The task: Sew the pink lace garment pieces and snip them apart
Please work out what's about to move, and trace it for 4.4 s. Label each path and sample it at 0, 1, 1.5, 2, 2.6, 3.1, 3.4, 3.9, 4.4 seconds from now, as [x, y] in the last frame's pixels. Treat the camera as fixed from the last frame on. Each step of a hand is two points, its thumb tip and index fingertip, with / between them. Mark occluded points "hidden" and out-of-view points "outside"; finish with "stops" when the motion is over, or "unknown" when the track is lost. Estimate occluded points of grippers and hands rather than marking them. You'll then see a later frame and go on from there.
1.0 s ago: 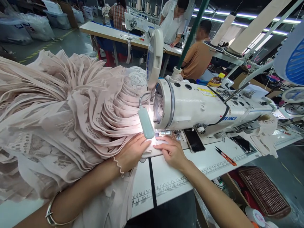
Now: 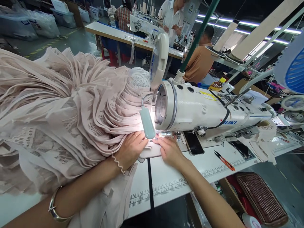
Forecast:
pink lace garment piece: hidden hidden hidden hidden [127, 140] [127, 139] [126, 140] [128, 139] [134, 143]
right hand: [163, 146]/[153, 142] [164, 140]/[158, 141] [165, 141]/[158, 144] [167, 144]/[154, 137] [165, 144]/[154, 138] [165, 145]/[153, 138] [161, 141]/[155, 139] [164, 140]/[168, 136] [172, 146]/[163, 142]

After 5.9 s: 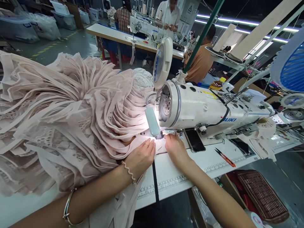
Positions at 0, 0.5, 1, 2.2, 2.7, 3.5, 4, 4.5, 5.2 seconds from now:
pink lace garment piece: [138, 142] [139, 143] [138, 141] [136, 146] [134, 145] [134, 142] [137, 134] stops
left hand: [151, 150]/[155, 143] [146, 150]/[161, 144] [152, 150]/[159, 143] [156, 148]/[160, 142] [155, 147]/[161, 142] [155, 144]/[160, 138] [150, 141]/[157, 137] [154, 142]/[157, 141] [153, 143]/[152, 147]
right hand: [171, 141]/[165, 140] [162, 143]/[161, 142] [160, 143]/[159, 143] [164, 141]/[156, 136] [165, 141]/[156, 137] [166, 141]/[157, 140] [166, 142]/[155, 137] [164, 141]/[159, 141] [162, 140]/[161, 145]

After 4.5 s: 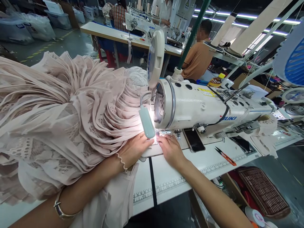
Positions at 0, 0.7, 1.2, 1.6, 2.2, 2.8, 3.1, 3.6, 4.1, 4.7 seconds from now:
left hand: [151, 143]/[155, 142] [150, 145]/[149, 149] [151, 144]/[151, 147] [143, 145]/[151, 145] [146, 142]/[153, 141] [147, 142]/[145, 148] [146, 142]/[145, 148] [141, 140]/[144, 139] [147, 132]/[146, 135] [142, 144]/[144, 149]
right hand: [162, 142]/[156, 141] [160, 141]/[159, 146] [162, 149]/[154, 147] [164, 146]/[154, 148] [164, 146]/[153, 144] [165, 144]/[152, 138] [166, 144]/[153, 138] [166, 139]/[157, 138] [167, 140]/[158, 138] [165, 142]/[155, 136]

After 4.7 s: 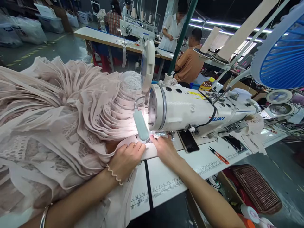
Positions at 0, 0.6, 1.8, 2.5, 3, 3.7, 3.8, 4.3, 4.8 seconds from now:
pink lace garment piece: [123, 143] [123, 143] [119, 144] [138, 151] [131, 142] [128, 151] [128, 151] [129, 149] [125, 154]
left hand: [137, 147]/[140, 152] [140, 147]/[140, 153] [134, 147]/[140, 146] [147, 158]/[155, 152] [142, 150]/[149, 144] [142, 155]/[153, 149] [145, 157]/[153, 149] [148, 154]/[153, 148] [148, 152]/[153, 150]
right hand: [160, 144]/[150, 138] [160, 145]/[150, 138] [165, 135]/[166, 132] [166, 148]/[163, 145] [166, 146]/[162, 145] [156, 145]/[155, 146] [156, 144]/[155, 146] [155, 152]/[150, 144] [156, 145]/[148, 141]

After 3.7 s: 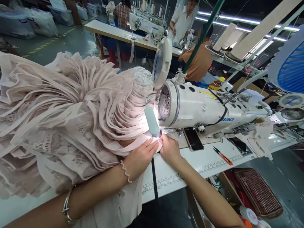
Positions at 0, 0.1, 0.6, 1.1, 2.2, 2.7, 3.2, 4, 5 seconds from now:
pink lace garment piece: [136, 144] [136, 144] [137, 142] [133, 147] [133, 143] [132, 141] [134, 134] stops
left hand: [149, 149]/[159, 144] [151, 151]/[159, 144] [155, 149]/[160, 143] [154, 146]/[159, 145] [155, 144]/[160, 140] [155, 143]/[159, 138] [147, 140]/[153, 142] [153, 138]/[153, 140] [152, 144]/[155, 143]
right hand: [162, 141]/[161, 142] [162, 140]/[160, 142] [161, 147]/[157, 139] [162, 141]/[154, 136] [166, 140]/[156, 135] [166, 140]/[156, 137] [165, 140]/[155, 136] [166, 141]/[158, 136] [161, 140]/[159, 143]

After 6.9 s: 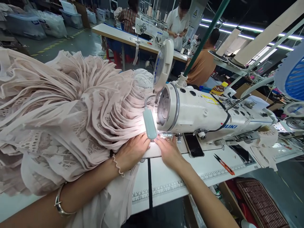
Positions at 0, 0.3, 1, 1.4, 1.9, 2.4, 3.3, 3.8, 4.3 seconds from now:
pink lace garment piece: [132, 135] [132, 134] [132, 130] [133, 129] [132, 130] [132, 125] stops
left hand: [148, 145]/[149, 143] [147, 144]/[148, 140] [148, 139]/[149, 137] [149, 139]/[151, 138] [148, 138]/[148, 139] [147, 134]/[147, 138] stops
right hand: [164, 146]/[153, 140] [164, 144]/[157, 139] [165, 142]/[158, 144] [167, 146]/[155, 138] stops

